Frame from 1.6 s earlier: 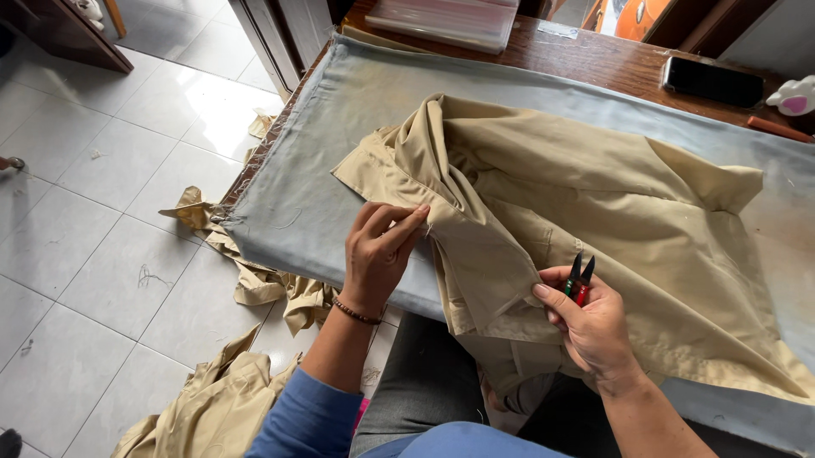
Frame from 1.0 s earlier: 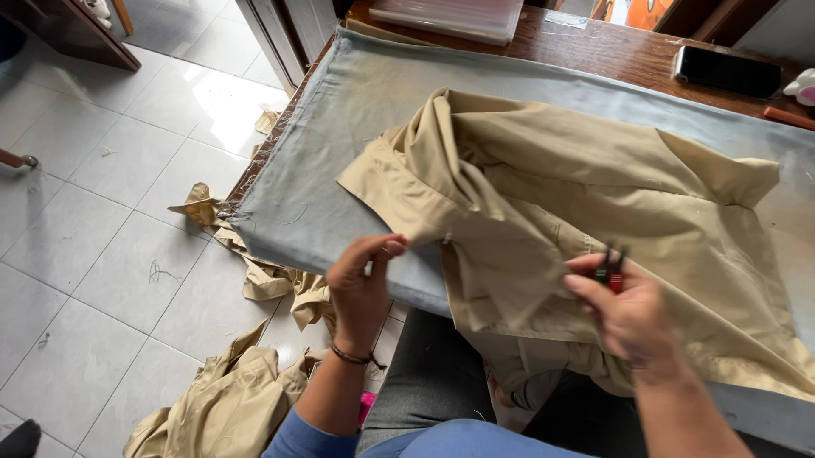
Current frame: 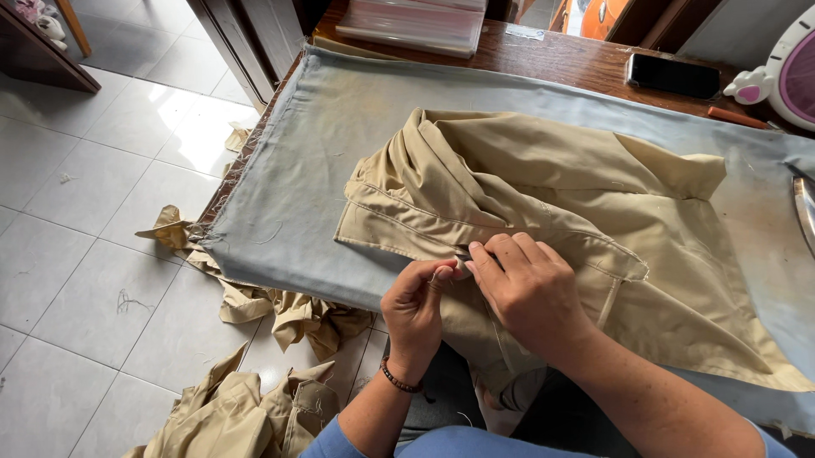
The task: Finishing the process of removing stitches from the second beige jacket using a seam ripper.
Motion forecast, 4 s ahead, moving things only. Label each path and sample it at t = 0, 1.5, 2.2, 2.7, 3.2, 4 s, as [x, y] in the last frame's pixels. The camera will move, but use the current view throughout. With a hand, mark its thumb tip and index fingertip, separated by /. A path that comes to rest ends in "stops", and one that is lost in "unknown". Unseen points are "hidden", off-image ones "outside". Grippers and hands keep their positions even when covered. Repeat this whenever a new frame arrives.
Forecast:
red and green thread snips: [466, 253] [552, 258] [515, 260] [513, 276] [545, 262] [514, 262]
left hand: [447, 265]/[454, 261] [483, 252]/[463, 235] [478, 265]/[473, 262] [491, 281]/[472, 308] [502, 274]/[491, 297] [498, 277]/[483, 306]
right hand: [479, 255]/[479, 251] [516, 250]/[512, 257] [518, 272]/[525, 251] [534, 268]/[515, 252] [525, 270]/[528, 280] [517, 271]/[520, 252]

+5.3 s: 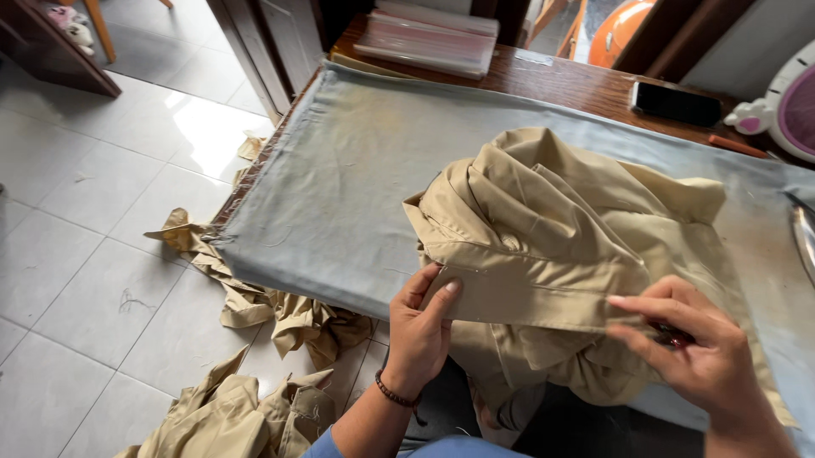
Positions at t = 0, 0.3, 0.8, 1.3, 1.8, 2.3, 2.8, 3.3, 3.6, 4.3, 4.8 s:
beige jacket: [573, 261] [598, 260] [584, 263] [573, 261] [576, 264] [572, 264] [571, 262] [571, 262] [572, 262] [603, 255] [633, 263]
red and green thread snips: [671, 335] [522, 311] [506, 320] [528, 307] [488, 308] [488, 316] [482, 325] [490, 331] [477, 337] [639, 330] [705, 357]
left hand: [452, 287]/[443, 268] [479, 309]/[482, 300] [475, 323]/[482, 314] [464, 318]/[465, 327] [463, 319]/[471, 321] [453, 313]/[457, 302] [429, 307]/[438, 299] [431, 300]/[436, 300] [433, 305]/[444, 307] [550, 302]/[552, 308] [597, 335]/[592, 329]
right hand: [612, 336]/[612, 299] [512, 315]/[494, 271] [506, 309]/[486, 300] [512, 319]/[509, 292] [492, 316]/[488, 297] [482, 323]/[476, 295] [477, 330]/[468, 307] [469, 327]/[469, 295] [458, 333]/[459, 293] [598, 323]/[591, 335] [636, 350]/[643, 321]

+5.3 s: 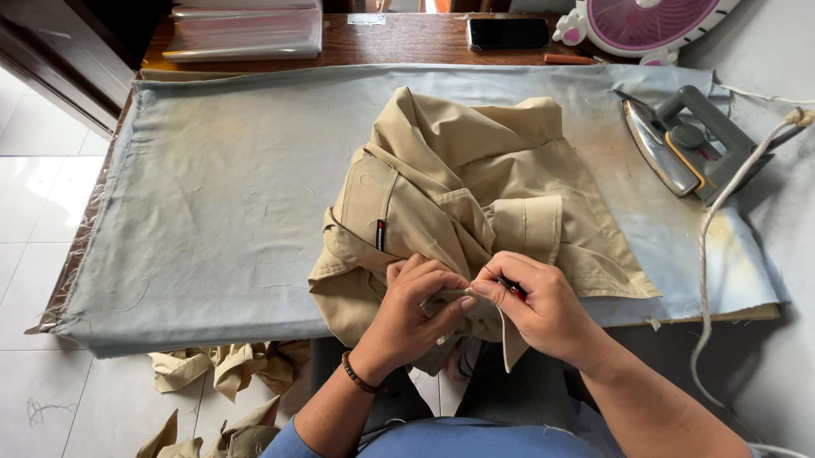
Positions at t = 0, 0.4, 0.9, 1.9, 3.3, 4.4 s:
red and green thread snips: [511, 286] [522, 279] [514, 278] [514, 280] [514, 291] [526, 305]
left hand: [475, 304]/[468, 292] [476, 295]/[473, 289] [470, 279]/[476, 282] [471, 281]/[475, 283] [468, 278]/[470, 276] [455, 285]/[457, 280]
right hand: [475, 278]/[481, 295] [481, 282]/[493, 269] [506, 283]/[506, 263] [506, 290]/[501, 267] [504, 290]/[504, 270] [486, 301]/[492, 292]

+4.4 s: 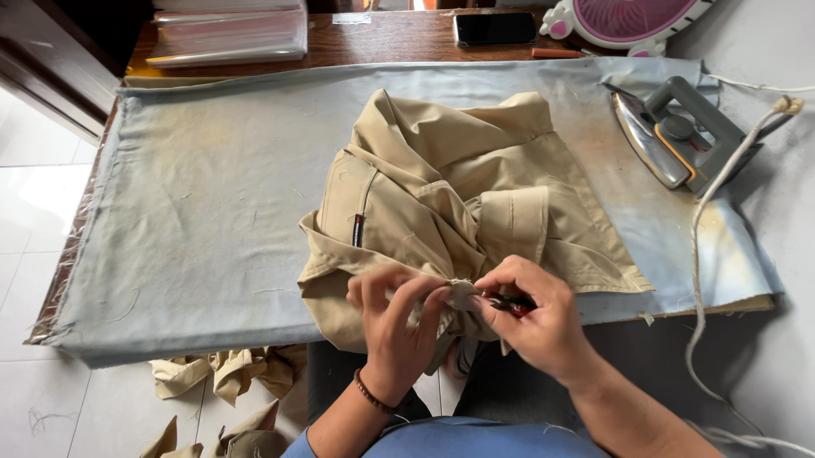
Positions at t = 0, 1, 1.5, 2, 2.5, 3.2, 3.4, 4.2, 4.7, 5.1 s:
beige jacket: [453, 216] [391, 248] [375, 259] [330, 292] [319, 304] [334, 290] [334, 291] [336, 287] [338, 287] [348, 281]
red and green thread snips: [512, 304] [546, 289] [405, 352] [372, 384] [333, 422] [314, 426] [317, 395] [295, 425] [291, 428] [300, 447]
left hand: [440, 287]/[443, 281] [142, 406]/[120, 405] [314, 456]/[312, 422] [284, 435]/[283, 415] [241, 424]/[262, 402] [263, 439]/[273, 435] [263, 440]/[281, 432] [262, 434]/[289, 437] [265, 434]/[292, 438] [270, 433]/[275, 428]
right hand: [472, 301]/[478, 292] [520, 280]/[522, 278] [380, 356]/[375, 351] [310, 439]/[273, 455] [298, 426]/[295, 420] [323, 419]/[286, 428] [291, 423]/[301, 426] [294, 431]/[289, 415] [292, 435]/[286, 417] outside/[287, 441]

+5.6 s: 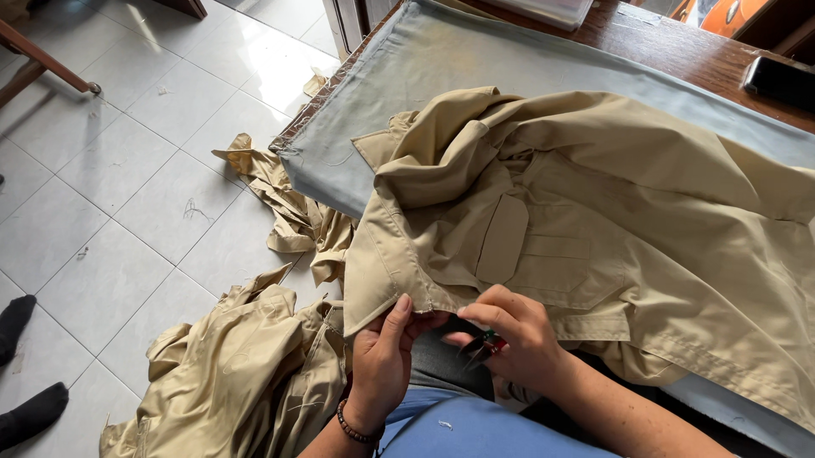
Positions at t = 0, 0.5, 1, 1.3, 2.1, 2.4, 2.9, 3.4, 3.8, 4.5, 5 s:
beige jacket: [579, 233] [562, 240] [553, 236] [529, 223] [524, 225] [528, 229] [536, 231] [535, 233] [520, 228] [545, 233] [539, 236]
red and green thread snips: [485, 346] [477, 327] [483, 329] [482, 292] [477, 319] [476, 325] [481, 328] [469, 304] [534, 282] [627, 312] [638, 308]
left hand: [405, 302]/[420, 292] [432, 311]/[442, 309] [428, 308]/[431, 294] [431, 311]/[432, 308] [377, 297]/[390, 280] [393, 317]/[398, 294] [408, 314]/[420, 310] [421, 322]/[431, 318] [415, 306]/[424, 324] [387, 277]/[412, 274] [387, 278]/[382, 253]
right hand: [449, 338]/[462, 313] [463, 315]/[446, 311] [452, 331]/[462, 315] [453, 306]/[456, 304] [473, 296]/[454, 288] [488, 298]/[453, 293] [483, 303]/[453, 297] [436, 314]/[443, 317] [503, 280]/[501, 275] [600, 300]/[605, 288] [612, 292]/[617, 293]

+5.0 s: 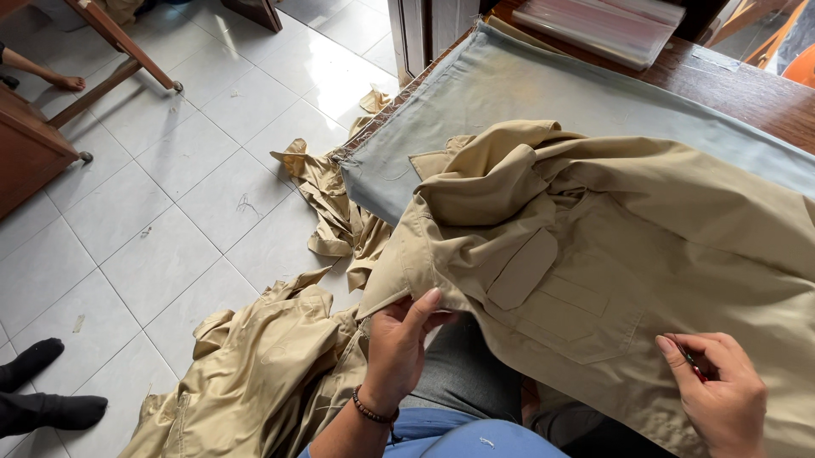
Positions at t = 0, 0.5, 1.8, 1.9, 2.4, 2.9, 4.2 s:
beige jacket: [592, 274] [588, 274] [542, 245] [530, 247] [485, 256] [500, 264] [480, 266]
red and green thread snips: [693, 363] [686, 359] [631, 318] [585, 317] [561, 300] [527, 277] [615, 264]
left hand: [435, 295]/[432, 270] [378, 311]/[318, 278] [498, 357]/[474, 248] [507, 362]/[475, 247] [429, 299]/[418, 270] [451, 302]/[430, 266] [398, 287]/[396, 284]
right hand: [665, 341]/[669, 344] [659, 337]/[668, 343] [576, 333]/[578, 297] [545, 325]/[532, 289] [525, 317]/[501, 257] [504, 294]/[456, 218] [606, 229]/[595, 185]

